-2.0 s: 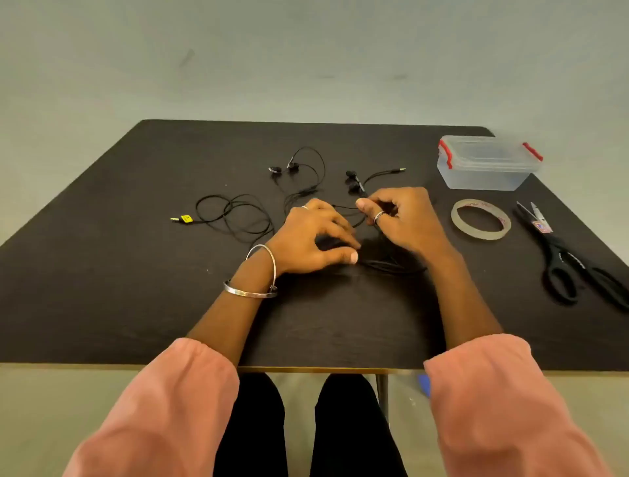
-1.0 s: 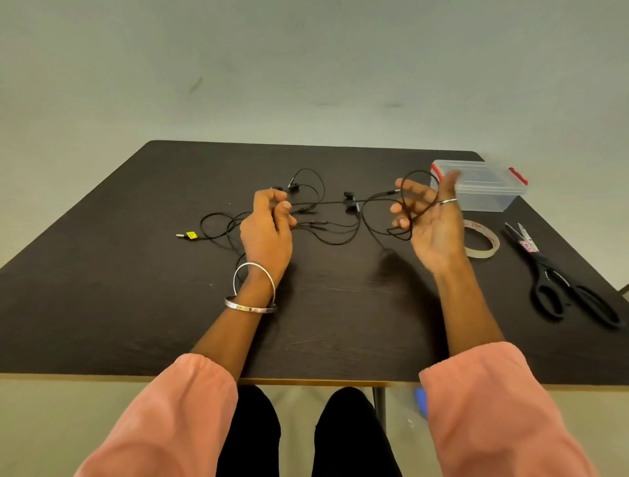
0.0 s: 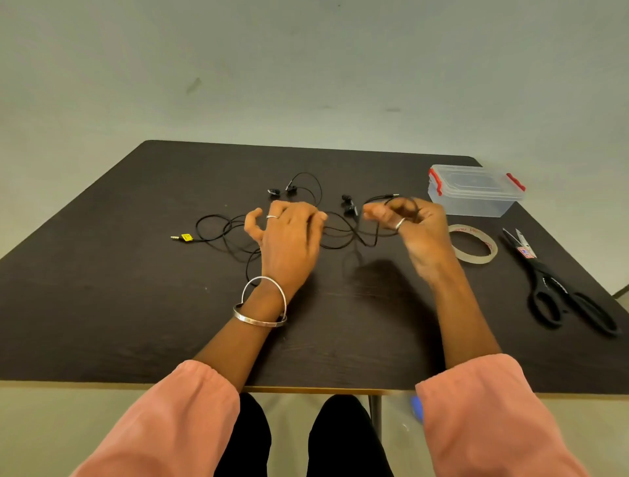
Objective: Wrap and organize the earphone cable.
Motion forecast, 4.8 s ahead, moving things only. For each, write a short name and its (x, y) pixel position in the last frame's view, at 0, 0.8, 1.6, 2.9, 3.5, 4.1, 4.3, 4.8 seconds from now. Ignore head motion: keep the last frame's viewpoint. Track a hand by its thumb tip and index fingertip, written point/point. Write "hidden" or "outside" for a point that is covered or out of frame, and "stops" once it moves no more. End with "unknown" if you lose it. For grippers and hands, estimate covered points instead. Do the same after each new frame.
black earphones: (362, 224) (339, 236) (385, 116) (304, 40) (279, 15) (292, 102) (298, 109) (305, 120)
left hand: (317, 212)/(318, 220) (305, 202)/(311, 200) (305, 28)/(311, 33) outside outside outside outside (265, 34)/(271, 19)
right hand: (373, 208)/(372, 211) (346, 232)/(351, 213) (441, 178)/(434, 172) (357, 150)/(348, 135) (387, 50)/(375, 42) (389, 189)/(376, 194) (405, 217)/(391, 222) (303, 128)/(319, 77)

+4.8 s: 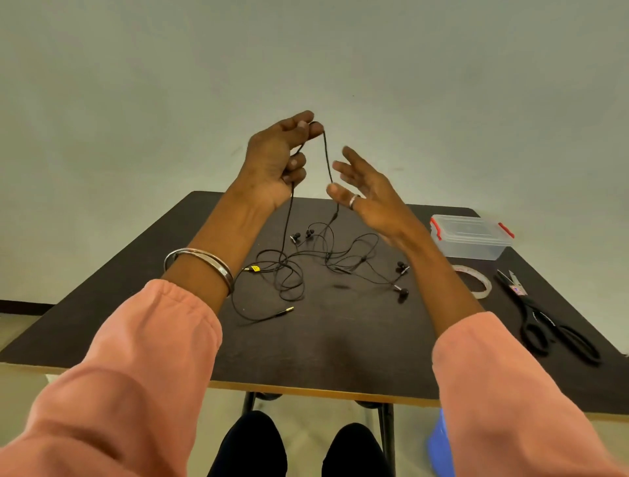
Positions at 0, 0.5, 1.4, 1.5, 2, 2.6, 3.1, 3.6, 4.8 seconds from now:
black earphones: (330, 182) (371, 203) (384, 232) (386, 238) (338, 260) (393, 262) (391, 294) (390, 306) (400, 306)
left hand: (306, 131)/(310, 121) (313, 206)/(318, 213) (319, 245)/(315, 266) (315, 252)/(313, 270) (332, 261)/(331, 265) (315, 249)/(320, 259) (331, 244)/(331, 259) (322, 248)/(331, 266) (287, 260)/(299, 253)
right hand: (329, 188)/(340, 153) (424, 197)/(415, 205) (410, 226)/(397, 236) (422, 231)/(408, 236) (338, 263)/(332, 261) (415, 245)/(409, 232) (363, 240)/(353, 245) (378, 257)/(373, 223) (308, 295)/(309, 290)

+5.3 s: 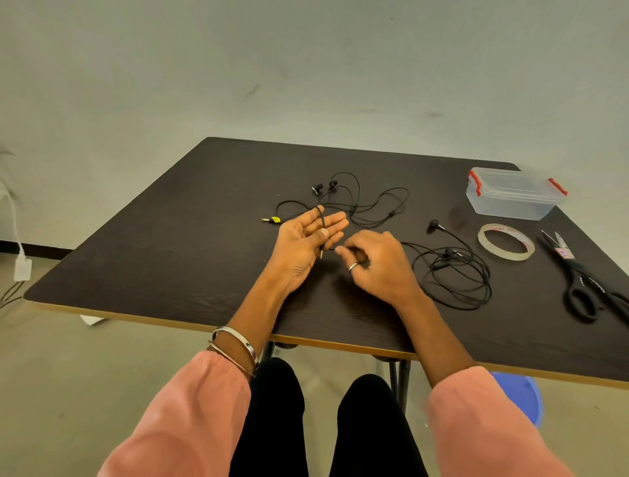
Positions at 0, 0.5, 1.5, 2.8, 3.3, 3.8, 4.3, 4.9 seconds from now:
black earphones: (432, 268) (437, 266) (416, 259) (431, 267) (418, 262) (418, 255) (426, 266) (435, 261)
left hand: (328, 231)/(326, 207) (326, 229)/(337, 208) (358, 257)/(370, 236) (320, 221)/(319, 201) (346, 251)/(362, 226) (315, 214)/(331, 203) (312, 220)/(316, 208) (344, 236)/(367, 235)
right hand: (339, 249)/(343, 253) (357, 237)/(362, 250) (353, 212)/(361, 218) (336, 264)/(331, 263) (358, 215)/(360, 214) (341, 224)/(337, 228) (330, 237)/(330, 244) (381, 198)/(372, 218)

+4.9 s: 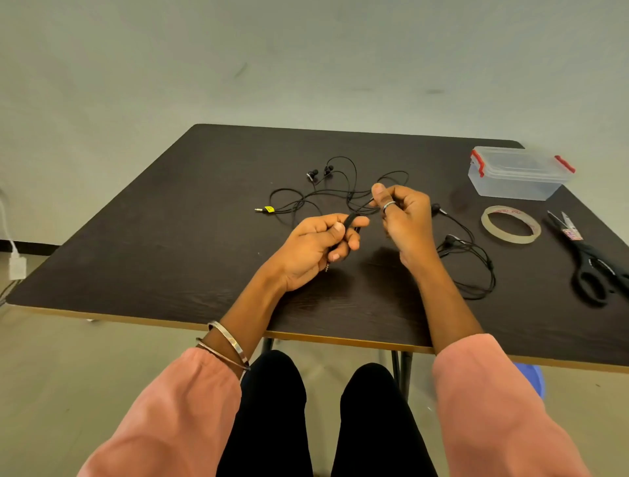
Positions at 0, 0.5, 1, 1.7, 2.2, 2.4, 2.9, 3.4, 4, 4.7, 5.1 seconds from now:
black earphones: (437, 248) (420, 244) (349, 221) (324, 212) (323, 219) (335, 219) (348, 229) (344, 229) (304, 218) (299, 215) (306, 216)
left hand: (341, 225)/(365, 223) (300, 206)/(310, 187) (337, 232)/(358, 217) (317, 205)/(334, 192) (316, 218)/(334, 201) (328, 226)/(347, 211) (344, 236)/(359, 235) (336, 215)/(357, 228) (287, 200)/(303, 190) (281, 198)/(288, 182) (298, 202)/(307, 195)
right hand: (378, 182)/(370, 204) (326, 247)/(326, 248) (351, 201)/(357, 219) (341, 218)/(336, 223) (332, 234)/(331, 233) (341, 224)/(344, 220) (347, 214)/(352, 189) (350, 200)/(349, 219) (323, 238)/(326, 239) (321, 243)/(313, 233) (320, 253)/(315, 251)

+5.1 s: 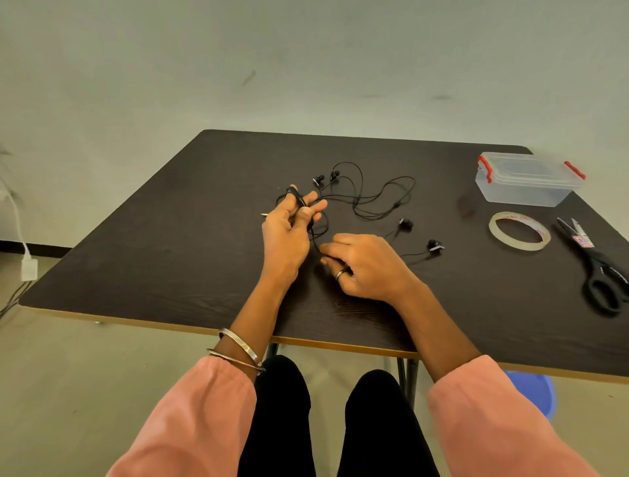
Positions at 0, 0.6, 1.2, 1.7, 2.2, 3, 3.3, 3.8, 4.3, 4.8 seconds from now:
black earphones: (313, 221) (315, 222) (358, 233) (315, 209) (313, 211) (340, 233) (355, 236) (343, 230) (344, 229) (347, 237)
left hand: (305, 207)/(313, 200) (306, 211)/(318, 202) (349, 231)/(370, 240) (301, 201)/(322, 193) (298, 202)/(316, 199) (338, 239)/(358, 237) (350, 253)/(367, 245) (342, 241)/(358, 244) (335, 228)/(350, 233) (335, 225)/(344, 231)
right hand: (326, 259)/(321, 256) (330, 251)/(323, 248) (377, 195)/(375, 198) (337, 239)/(329, 224) (369, 228)/(361, 212) (350, 247)/(335, 241) (350, 237)/(345, 230) (365, 193)/(358, 184) (352, 228)/(347, 204) (366, 235)/(332, 206)

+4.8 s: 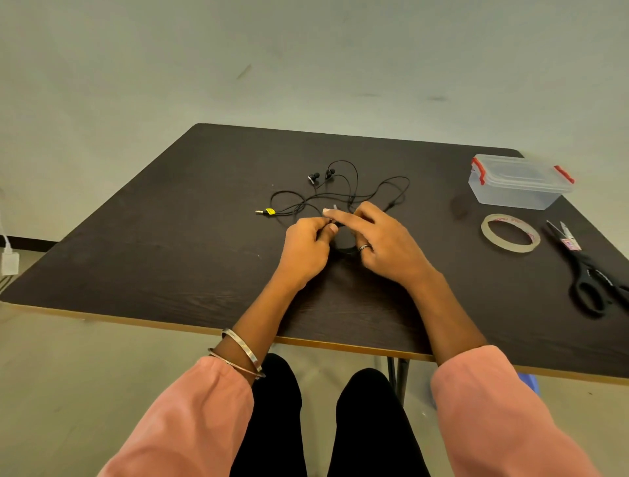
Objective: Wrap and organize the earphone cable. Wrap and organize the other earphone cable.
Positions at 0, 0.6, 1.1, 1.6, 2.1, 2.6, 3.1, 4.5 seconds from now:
black earphones: (343, 237) (347, 235) (348, 230) (341, 237) (342, 241) (343, 249) (351, 249) (351, 245)
left hand: (330, 225)/(340, 230) (334, 222)/(336, 210) (338, 232)/(340, 206) (328, 219)/(335, 225) (330, 220)/(338, 241) (341, 239)/(347, 232) (345, 244)/(354, 228) (313, 221)/(332, 212)
right hand: (362, 235)/(328, 205) (358, 226)/(344, 207) (361, 223)/(352, 202) (340, 243)/(338, 213) (340, 241)/(338, 215) (346, 232)/(349, 232) (363, 230)/(357, 221) (372, 242)/(363, 233)

